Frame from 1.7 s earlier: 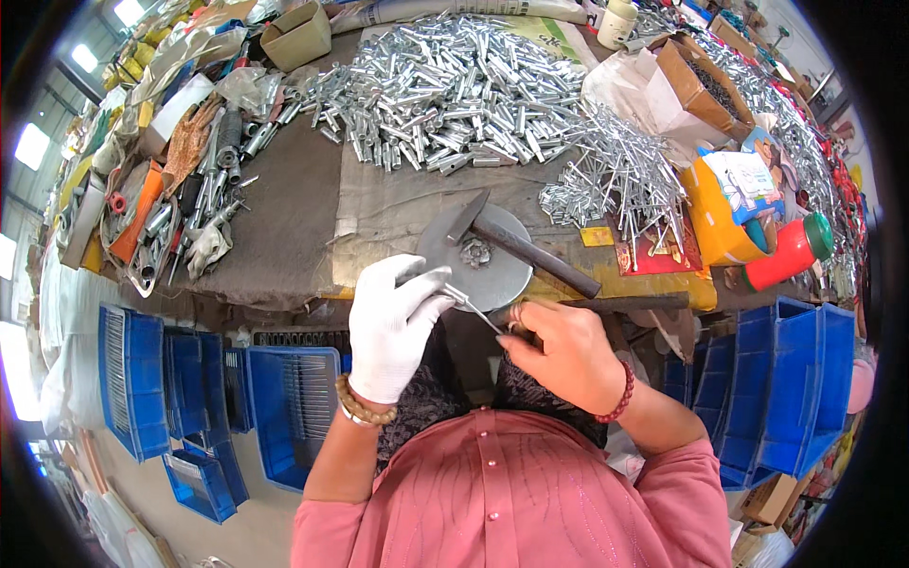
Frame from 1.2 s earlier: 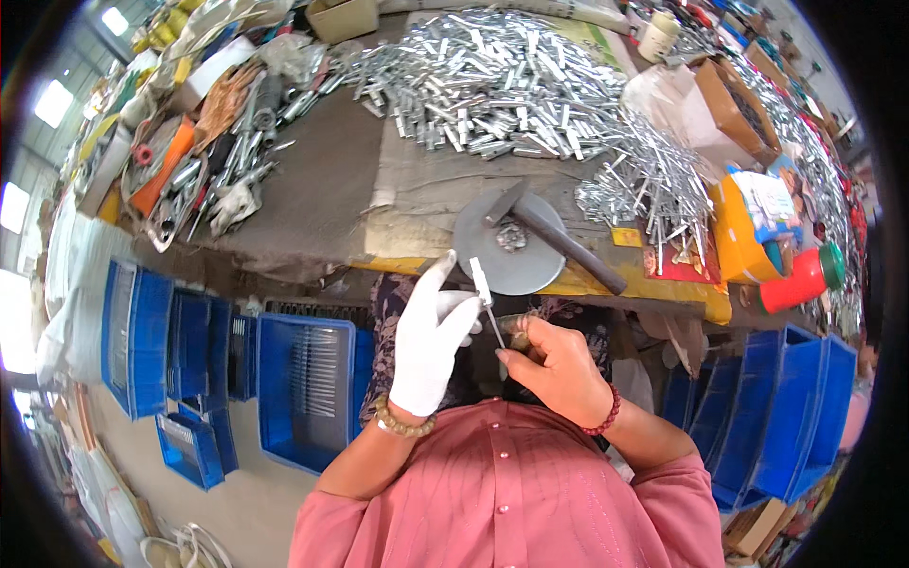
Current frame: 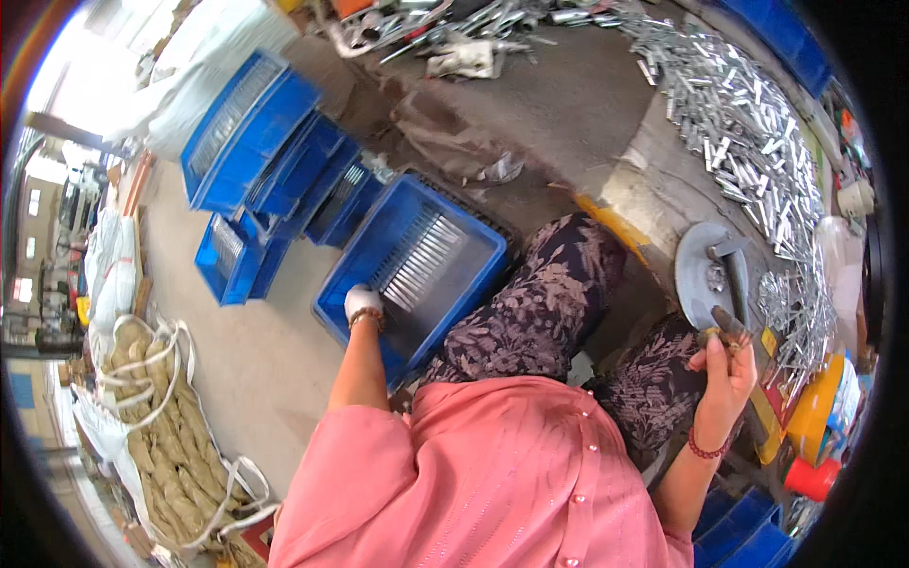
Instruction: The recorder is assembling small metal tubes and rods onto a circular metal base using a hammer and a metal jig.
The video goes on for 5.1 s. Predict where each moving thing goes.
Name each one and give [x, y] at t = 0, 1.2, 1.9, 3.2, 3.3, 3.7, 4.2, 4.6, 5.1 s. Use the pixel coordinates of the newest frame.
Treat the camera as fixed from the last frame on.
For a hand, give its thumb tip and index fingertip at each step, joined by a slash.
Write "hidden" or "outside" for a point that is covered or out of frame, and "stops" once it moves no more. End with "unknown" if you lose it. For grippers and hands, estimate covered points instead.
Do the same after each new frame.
hammer with dark handle: [737, 283] [737, 283] [737, 283] [737, 283] [737, 283] [737, 283] [737, 283] [737, 283] [729, 301]
short silver tube: hidden [706, 169] [666, 268] [656, 278] [659, 278] [659, 278] [664, 281] [657, 270] [663, 279]
thin metal rod: hidden hidden [735, 322] [686, 302] stops
left hand: [371, 293]/[372, 296] [699, 178]/[711, 156] [657, 277]/[670, 260] [647, 282]/[654, 270] stops
right hand: [713, 340]/[717, 321] [776, 359]/[776, 364] [736, 341]/[742, 353] [743, 304]/[749, 306] [744, 305]/[750, 308] [740, 291]/[746, 289] [685, 294]/[692, 286] [679, 298]/[684, 297] [721, 339]/[737, 310]

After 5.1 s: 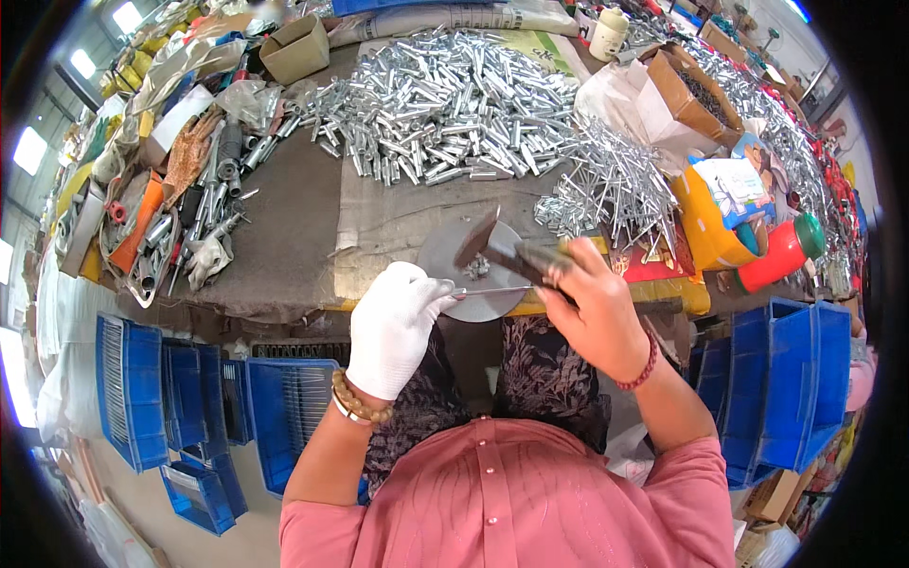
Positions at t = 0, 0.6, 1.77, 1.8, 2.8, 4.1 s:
hammer with dark handle: [517, 264] [522, 291] [513, 246] stops
thin metal rod: [497, 290] [491, 286] [481, 329] [480, 330] hidden hidden
left hand: [442, 301]/[444, 289] [445, 304]/[447, 291] [431, 307]/[422, 277] [428, 311]/[414, 275] [290, 440]/[278, 435] [251, 313]/[251, 304]
right hand: [545, 293]/[534, 261] [554, 320]/[537, 290] [501, 347]/[512, 328] [498, 353]/[509, 331] [557, 269]/[553, 249] [521, 306]/[511, 295]

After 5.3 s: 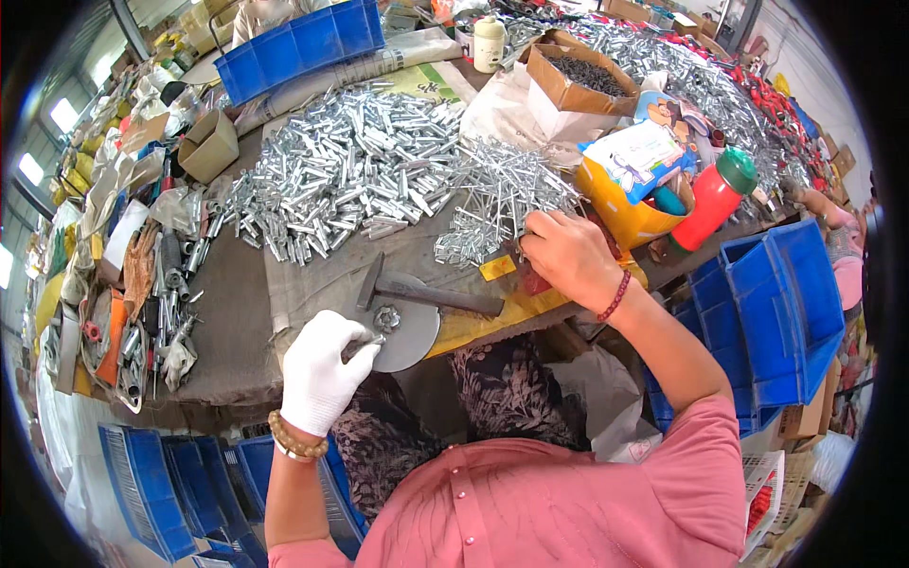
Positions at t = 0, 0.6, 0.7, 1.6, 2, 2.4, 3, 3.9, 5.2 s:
hammer with dark handle: [425, 295] [425, 295] [425, 295] [425, 295] [425, 295] [425, 295] [425, 295] [416, 285] [422, 322]
thin metal rod: hidden [489, 272] [461, 288] [399, 340] [417, 334] [419, 332] [393, 344] [414, 335] [403, 333]
right hand: [536, 253]/[536, 253] [489, 280]/[500, 272] [459, 300]/[470, 288] [417, 336]/[418, 337] [455, 263]/[460, 256] [447, 258]/[450, 256] [402, 337]/[397, 321] [442, 309]/[434, 291] [450, 331]/[442, 324]

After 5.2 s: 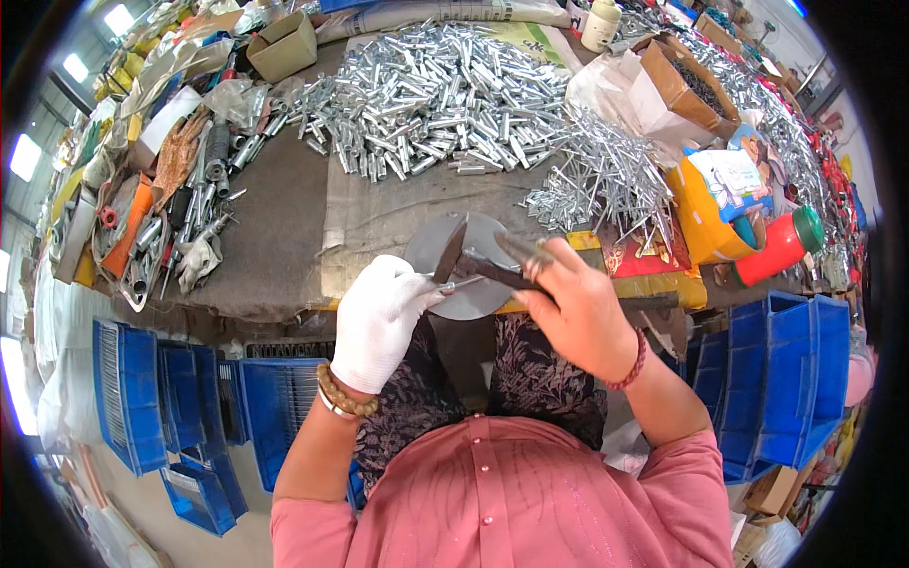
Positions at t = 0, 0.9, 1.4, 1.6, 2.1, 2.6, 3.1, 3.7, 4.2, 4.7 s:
hammer with dark handle: [500, 274] [496, 250] stops
short silver tube: [440, 288] [435, 309] [278, 396] hidden hidden hidden hidden hidden hidden hidden
thin metal rod: [470, 281] [459, 352] hidden hidden hidden hidden hidden hidden hidden hidden
left hand: [431, 302]/[430, 288] [426, 333]/[403, 293] [280, 397]/[273, 394] [302, 453]/[300, 449] [324, 459]/[318, 452] [316, 381]/[328, 381] [459, 378]/[455, 361] [452, 387]/[437, 372] [466, 415]/[455, 423] [458, 365]/[460, 348]
right hand: [525, 291]/[519, 282] [466, 382]/[474, 376] [532, 293]/[522, 263] [538, 294]/[530, 264] [550, 294]/[542, 270] [498, 347]/[451, 335] [458, 444]/[453, 332] [465, 413]/[454, 353] [487, 406]/[482, 390] [592, 261]/[593, 263]

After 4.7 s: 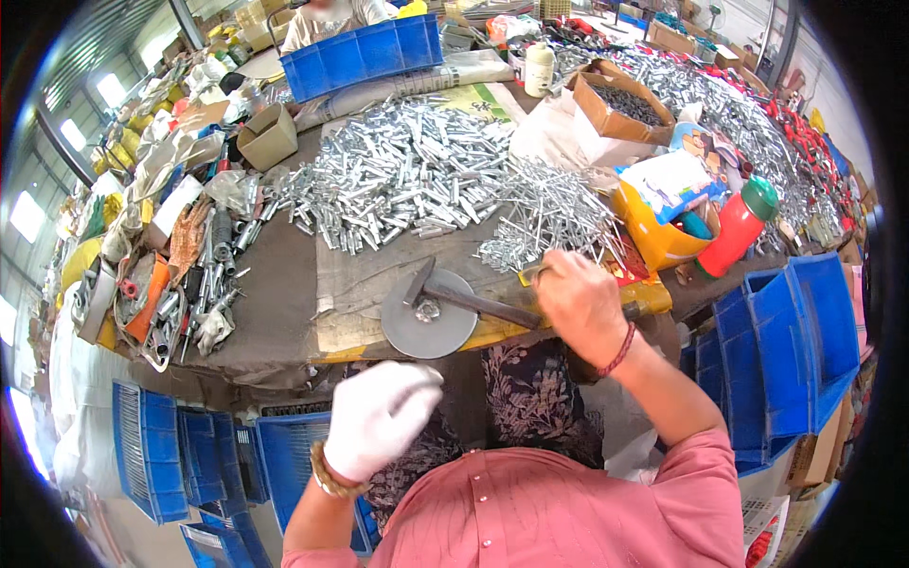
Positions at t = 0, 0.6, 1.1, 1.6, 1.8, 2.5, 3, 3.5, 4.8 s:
short silver tube: hidden hidden hidden hidden [354, 293] [380, 321] [404, 344] [415, 338] [417, 346]
thin metal rod: hidden [523, 281] [490, 303] [457, 324] [443, 332] [443, 333] [436, 337] [431, 333] [456, 337]
handful of silver tubes: hidden hidden [426, 240] [380, 276] stops
left hand: [431, 395]/[431, 381] [445, 237]/[447, 216] [416, 251]/[415, 241] [371, 297]/[368, 277] [356, 300]/[350, 280] [391, 327]/[392, 303] [403, 351]/[400, 335] [407, 347]/[406, 336] [411, 354]/[410, 339]
right hand: [545, 291]/[545, 293] [533, 285]/[539, 284] [498, 323]/[496, 319] [471, 343]/[466, 341] [473, 337]/[468, 335] [472, 337]/[470, 335] [467, 341]/[469, 341] [463, 341]/[468, 340] [529, 272]/[533, 271]

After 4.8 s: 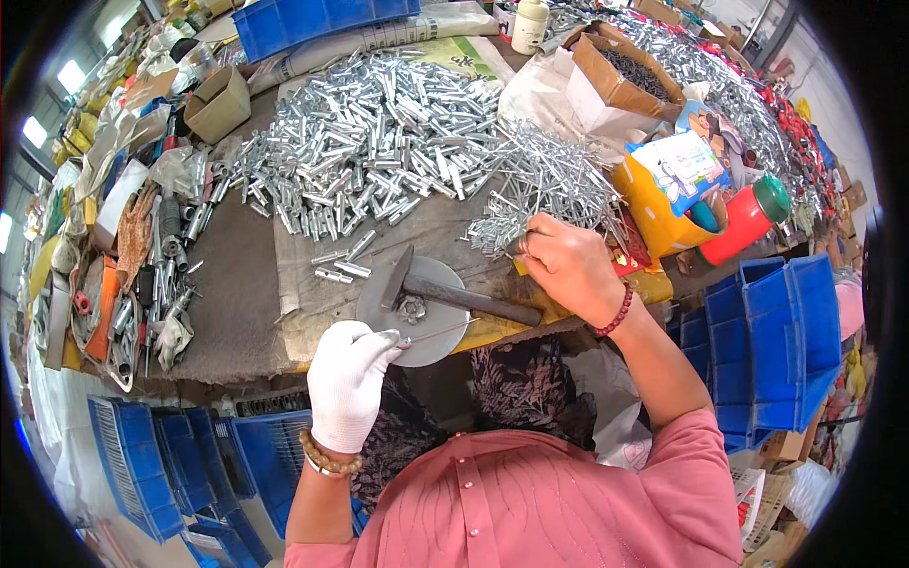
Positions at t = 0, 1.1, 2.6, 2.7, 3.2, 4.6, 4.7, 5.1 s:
thin metal rod: [443, 331] [445, 330] [416, 333] [416, 334] [441, 327] [440, 331] [435, 335] [431, 375]
left hand: [393, 353]/[391, 337] [393, 353]/[391, 339] [398, 348]/[394, 335] [399, 348]/[394, 333] [395, 348]/[392, 333] [396, 355]/[391, 341] [395, 357]/[392, 339] [386, 368]/[361, 335]
right hand: [524, 254]/[528, 253] [509, 259]/[512, 260] [421, 330]/[391, 307] [420, 333]/[398, 312] [476, 293]/[471, 277] [476, 311]/[475, 305] [467, 329]/[470, 325] [450, 398]/[456, 378]

